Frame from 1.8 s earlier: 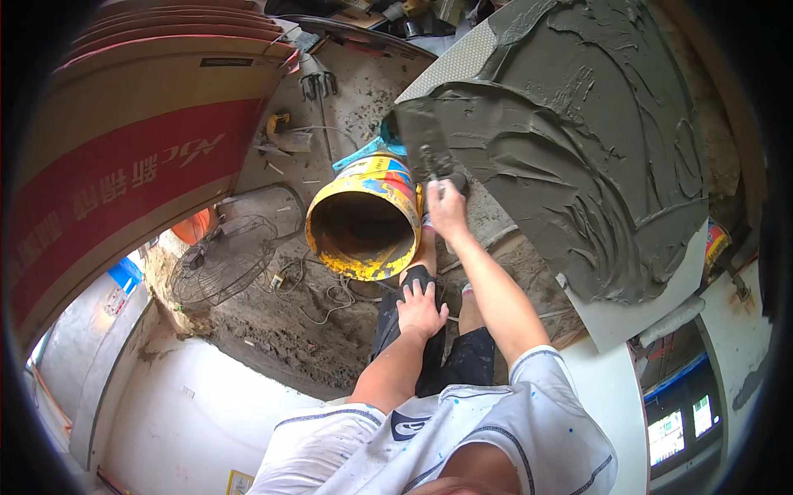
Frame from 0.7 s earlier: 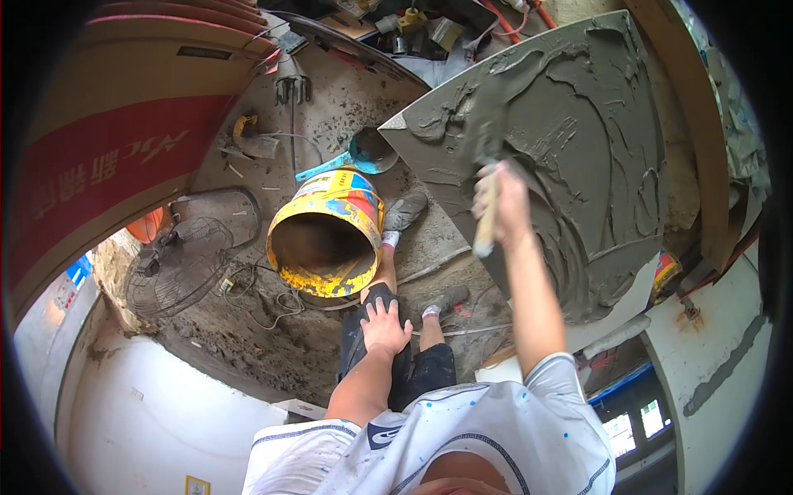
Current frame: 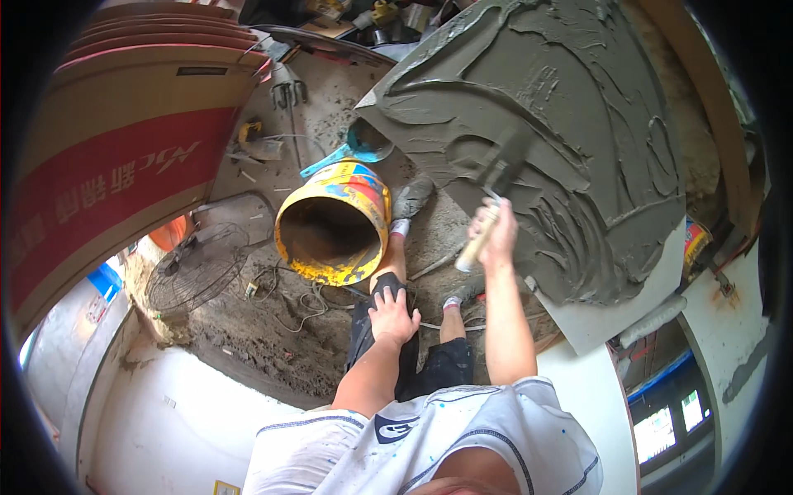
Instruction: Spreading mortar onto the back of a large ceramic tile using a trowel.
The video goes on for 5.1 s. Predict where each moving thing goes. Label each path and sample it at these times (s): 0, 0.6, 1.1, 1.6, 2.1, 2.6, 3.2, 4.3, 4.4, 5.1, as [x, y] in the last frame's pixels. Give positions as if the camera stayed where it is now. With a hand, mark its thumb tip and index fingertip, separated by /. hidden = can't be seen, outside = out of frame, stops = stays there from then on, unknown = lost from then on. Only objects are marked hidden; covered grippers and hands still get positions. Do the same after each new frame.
steel trowel with wooden handle: [493, 188] [360, 182] outside [453, 150] [596, 300] [563, 264] [556, 292] [561, 343] [556, 329] [517, 292]
left hand: [417, 313]/[400, 291] [414, 309]/[398, 287] [414, 306]/[397, 283] [415, 309]/[399, 284] [421, 320]/[411, 293] [429, 320]/[422, 295] [426, 320]/[418, 297] stops
right hand: [506, 200]/[487, 202] [368, 202]/[371, 205] outside/[493, 10] [438, 177]/[444, 181] [595, 301]/[587, 302] [564, 280]/[553, 276] [551, 303]/[539, 302] [558, 350]/[549, 346] [551, 338]/[542, 333] [505, 302]/[498, 302]

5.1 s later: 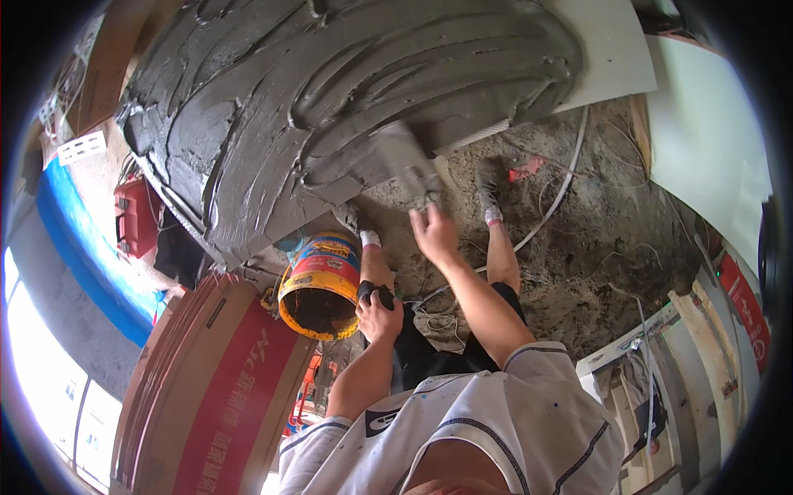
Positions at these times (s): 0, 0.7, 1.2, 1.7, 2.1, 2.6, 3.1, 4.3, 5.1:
steel trowel with wooden handle: [420, 186] [594, 142] [472, 59] outside outside outside outside outside hidden
left hand: [396, 302]/[375, 293] [395, 300]/[373, 290] [384, 275]/[363, 261] [457, 303]/[428, 292] [509, 275]/[456, 246] unknown
right hand: [413, 214]/[424, 214] [593, 147]/[585, 158] [484, 84]/[497, 88] [485, 5]/[479, 27] outside outside outside outside unknown

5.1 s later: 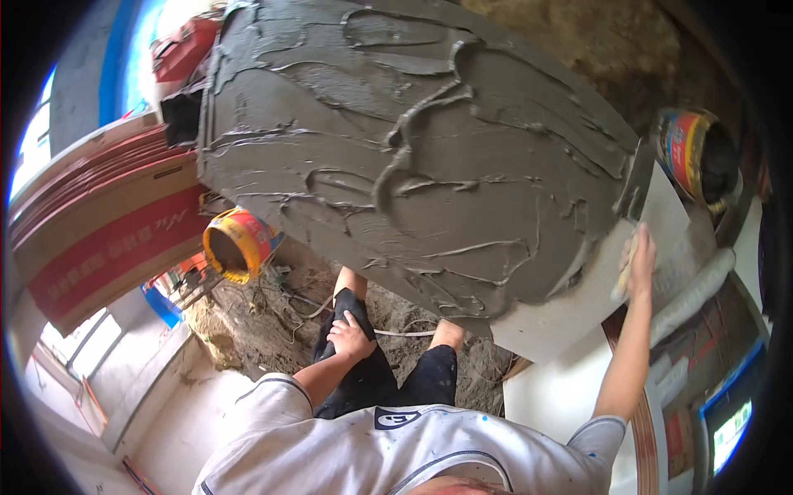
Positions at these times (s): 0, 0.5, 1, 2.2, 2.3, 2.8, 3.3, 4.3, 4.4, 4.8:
steel trowel with wooden handle: [633, 205] [409, 80] [431, 172] [255, 50] [242, 58] outside [241, 118] [354, 194] [407, 197] [442, 241]
left hand: [374, 343]/[344, 310] [320, 293]/[303, 273] [306, 280]/[296, 266] [298, 267]/[294, 255] unknown
right hand: [646, 225]/[635, 236] [417, 91]/[411, 110] [418, 185]/[418, 196] [258, 45]/[272, 50] [238, 56]/[258, 51] outside [241, 111]/[255, 105] [365, 199]/[383, 197] [410, 208]/[428, 211] [447, 253]/[463, 259]

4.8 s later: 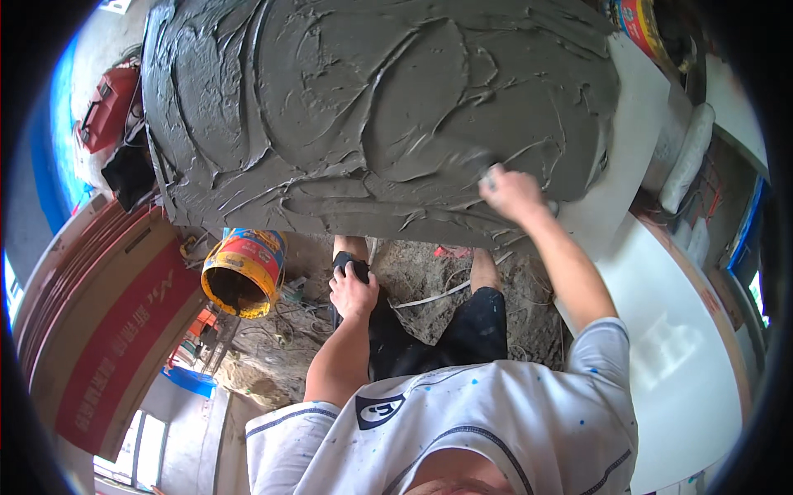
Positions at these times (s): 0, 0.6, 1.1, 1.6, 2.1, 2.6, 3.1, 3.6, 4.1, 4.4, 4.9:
steel trowel with wooden handle: [478, 165] [544, 197] [425, 211] [503, 238] [551, 268] [519, 279] [550, 285] [566, 286] [591, 218] [543, 230] [570, 255]
left hand: [372, 274]/[349, 262] [382, 286]/[360, 276] [368, 302]/[352, 288] [380, 302]/[362, 286] [386, 303]/[368, 287] [386, 301]/[368, 285] stops
right hand: [489, 174]/[505, 176] [542, 215]/[545, 220] [429, 235]/[435, 239] [507, 258]/[506, 262] [541, 281]/[541, 283] [507, 295]/[498, 295] [538, 288]/[530, 289] [558, 298]/[547, 300] [574, 232]/[572, 237] [543, 252]/[539, 251] [565, 277]/[560, 279]

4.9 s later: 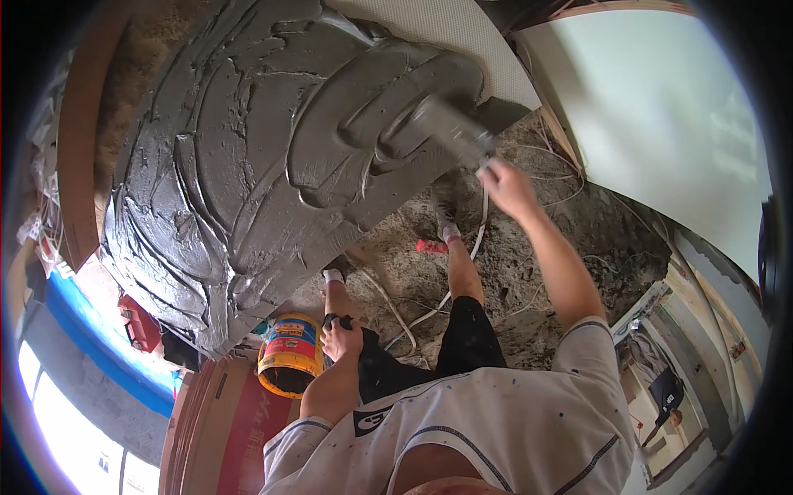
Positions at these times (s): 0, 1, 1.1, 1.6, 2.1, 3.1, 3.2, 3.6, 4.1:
steel trowel with wooden handle: [468, 144] [523, 167] [499, 160] [543, 99] [389, 233] [256, 332] [251, 329] [298, 178] [213, 314]
left hand: [355, 322]/[337, 319] [363, 320]/[344, 317] [363, 320]/[344, 318] [366, 321]/[348, 318] [362, 322]/[345, 319] [334, 342]/[328, 338] [332, 339]/[327, 334] [330, 341]/[324, 336] [326, 342]/[323, 337]
right hand: [484, 170]/[491, 175] [530, 188]/[531, 190] [517, 185]/[524, 183] [557, 119]/[563, 119] [415, 245]/[426, 248] [266, 344]/[277, 333] [261, 343]/[268, 333] [302, 187]/[312, 193] [220, 322]/[231, 320]

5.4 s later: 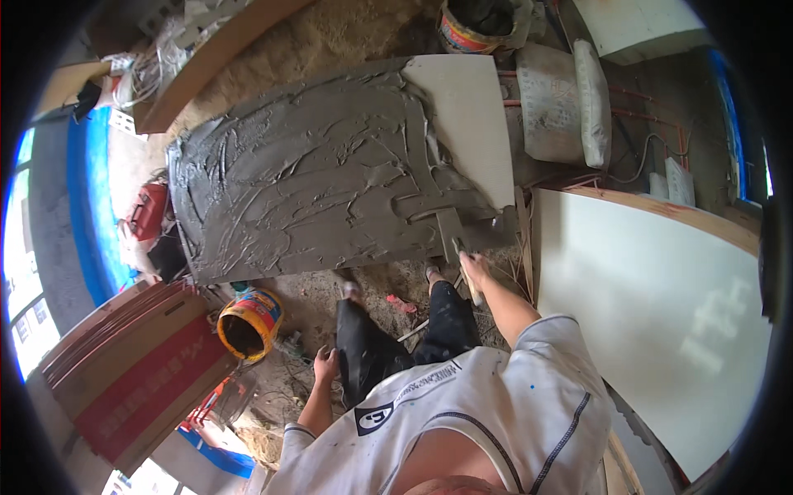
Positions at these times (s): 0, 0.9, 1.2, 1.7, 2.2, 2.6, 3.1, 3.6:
steel trowel with wooden handle: [456, 244] [608, 223] [613, 180] [625, 76] outside outside outside [476, 2]
left hand: [333, 347]/[324, 343] [408, 317]/[407, 316] [490, 329]/[480, 327] [476, 304]/[477, 303] [548, 216]/[539, 222] [566, 177]/[563, 187] [555, 170]/[553, 180] [563, 164]/[561, 171]
right hand: [459, 251]/[459, 262] [609, 236]/[610, 246] [619, 190]/[622, 200] [626, 77]/[634, 89] outside outside outside [485, 4]/[488, 4]

